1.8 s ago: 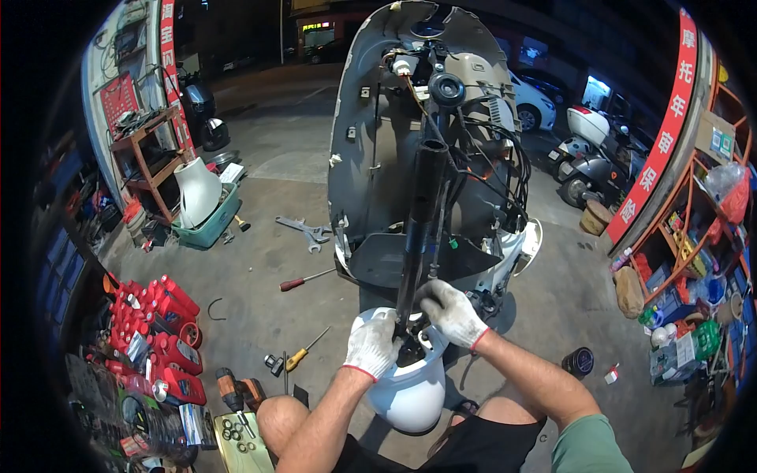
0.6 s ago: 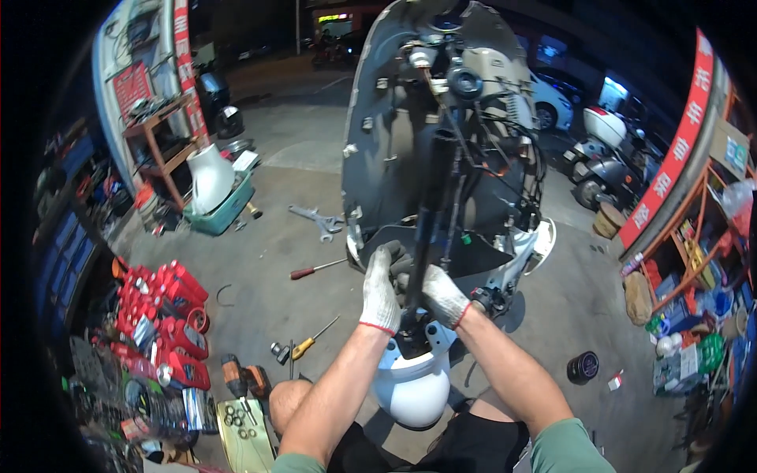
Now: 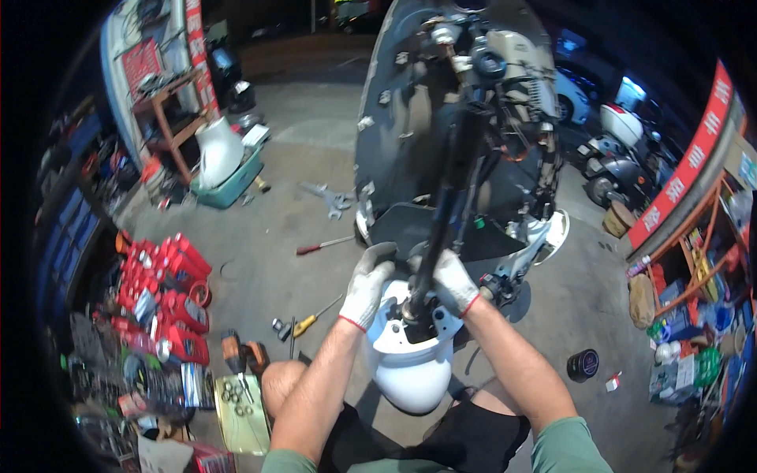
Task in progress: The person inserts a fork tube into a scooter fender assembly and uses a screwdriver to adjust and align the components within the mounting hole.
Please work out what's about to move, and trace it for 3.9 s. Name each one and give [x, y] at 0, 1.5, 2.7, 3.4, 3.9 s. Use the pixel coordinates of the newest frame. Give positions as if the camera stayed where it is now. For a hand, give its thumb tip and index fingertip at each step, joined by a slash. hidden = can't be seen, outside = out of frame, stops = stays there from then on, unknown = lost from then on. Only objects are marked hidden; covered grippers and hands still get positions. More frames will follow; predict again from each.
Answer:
left hand: [388, 267]/[391, 246] [413, 329]/[399, 307] [414, 338]/[394, 313] [418, 331]/[410, 315] [417, 333]/[409, 315]
right hand: [412, 256]/[412, 255] [427, 296]/[428, 286] [427, 310]/[418, 295] [420, 309]/[420, 294] [421, 308]/[418, 298]

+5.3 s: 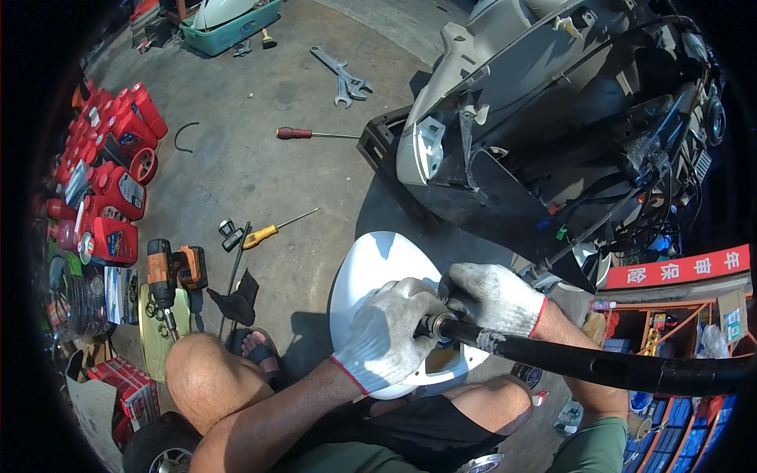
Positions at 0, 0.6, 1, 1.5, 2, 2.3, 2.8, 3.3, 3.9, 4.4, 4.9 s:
left hand: [434, 334]/[438, 310] [429, 338]/[438, 314] [429, 333]/[433, 305] [427, 332]/[435, 305] [432, 333]/[440, 311] [428, 327]/[435, 304] [419, 327]/[430, 298] [414, 324]/[423, 295] [415, 326]/[422, 297] [418, 323]/[424, 299] [421, 322]/[428, 296]
right hand: [450, 311]/[451, 289] [449, 308]/[450, 290] [453, 308]/[453, 292] [451, 300]/[450, 289] [458, 298]/[455, 286] [453, 297]/[450, 286] [457, 296]/[450, 290] [455, 297]/[447, 284] [456, 304]/[452, 291] [446, 306]/[447, 284] [452, 297]/[448, 284]

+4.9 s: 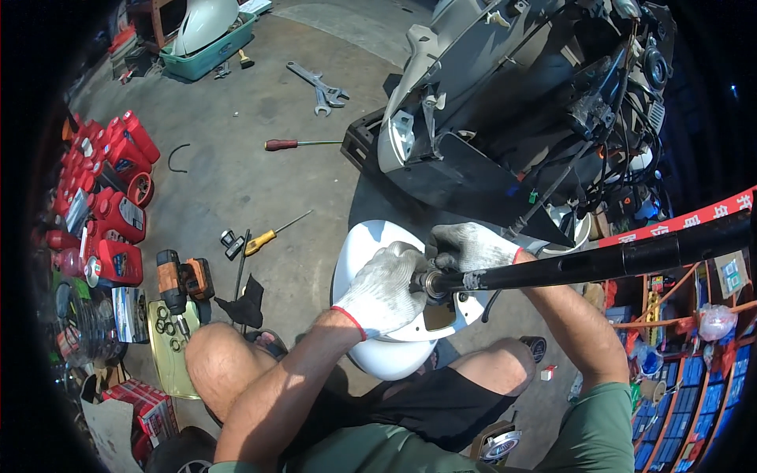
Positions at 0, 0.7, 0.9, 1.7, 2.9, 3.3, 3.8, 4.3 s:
left hand: [418, 290]/[421, 267] [430, 304]/[416, 259] [430, 305]/[417, 258] [428, 296]/[412, 266] stops

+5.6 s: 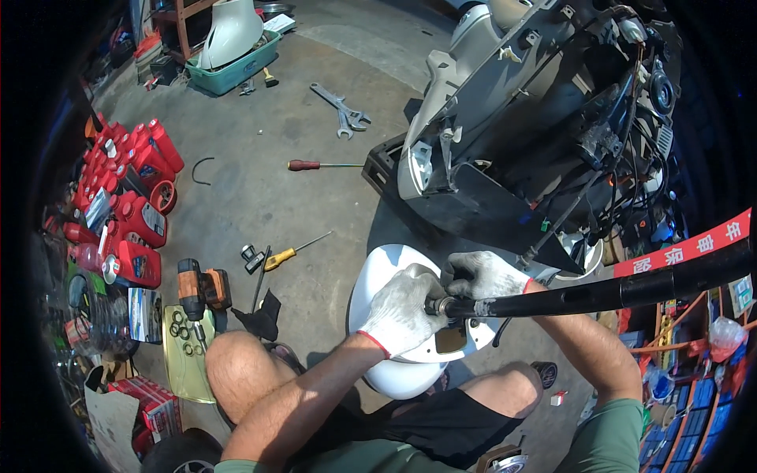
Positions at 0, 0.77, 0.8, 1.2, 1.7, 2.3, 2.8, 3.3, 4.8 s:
black fork tube with white fender: [447, 311] [448, 309] [447, 309] [449, 310] [448, 310] [448, 309] [451, 305] [462, 303] [418, 302]
left hand: [442, 317]/[432, 298] [441, 313]/[430, 293] [440, 313]/[429, 293] [443, 313]/[431, 292] [442, 312]/[433, 294] [442, 310]/[433, 294] [442, 306]/[433, 287] [445, 305]/[437, 287] [411, 291]/[408, 262]
right hand: [449, 292]/[453, 281] [451, 299]/[459, 282] [451, 298]/[461, 282] [453, 299]/[457, 281] [448, 306]/[454, 284] [453, 297]/[452, 279] [452, 294]/[454, 278] [461, 285]/[467, 274] [533, 376]/[530, 369]

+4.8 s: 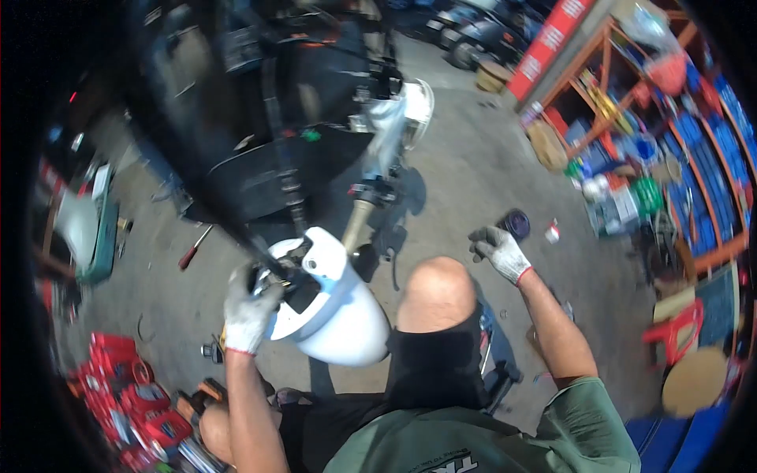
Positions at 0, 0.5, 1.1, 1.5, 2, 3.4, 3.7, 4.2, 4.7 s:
black fork tube with white fender: [293, 285] [250, 286] [261, 285] [293, 284] [284, 286] [292, 287] [258, 300] [291, 304] [293, 293]
long red-handled screwdriver: [196, 247] [196, 247] [196, 247] [196, 247] [196, 247] [162, 265] [109, 282] [160, 148] [185, 171]
left hand: [276, 284]/[261, 265] [238, 281]/[229, 259] [248, 281]/[246, 283] [276, 284]/[261, 263] [273, 287]/[266, 257] [178, 278]/[177, 278] [144, 300]/[152, 290] [187, 181]/[194, 148] [242, 236]/[237, 201]
right hand: [478, 248]/[471, 243] [446, 409]/[447, 413] [461, 368]/[458, 369] [467, 199]/[458, 183] [226, 210]/[221, 201] [333, 231]/[339, 225] [246, 244]/[244, 217] [250, 175]/[222, 194] [252, 178]/[242, 187]

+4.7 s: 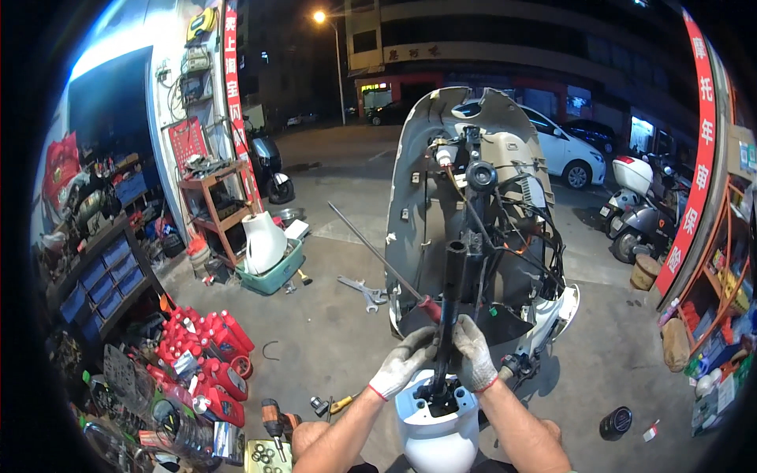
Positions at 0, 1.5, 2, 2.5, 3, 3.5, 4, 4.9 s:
long red-handled screwdriver: [421, 299] [483, 316] [480, 310] [479, 311] [480, 310] [473, 316] [477, 318] [466, 320]
left hand: [428, 350]/[432, 329] [435, 394]/[453, 371] [434, 392]/[453, 370] [434, 392]/[452, 370] [433, 392]/[453, 371] [437, 393]/[433, 375] [441, 399]/[431, 388] [441, 399]/[436, 386]
right hand: [454, 323]/[444, 324] [470, 295]/[467, 265] [468, 284]/[461, 260] [466, 286]/[458, 258] [464, 282]/[461, 260] [456, 298]/[452, 274] [463, 303]/[453, 270] [445, 297]/[441, 272]

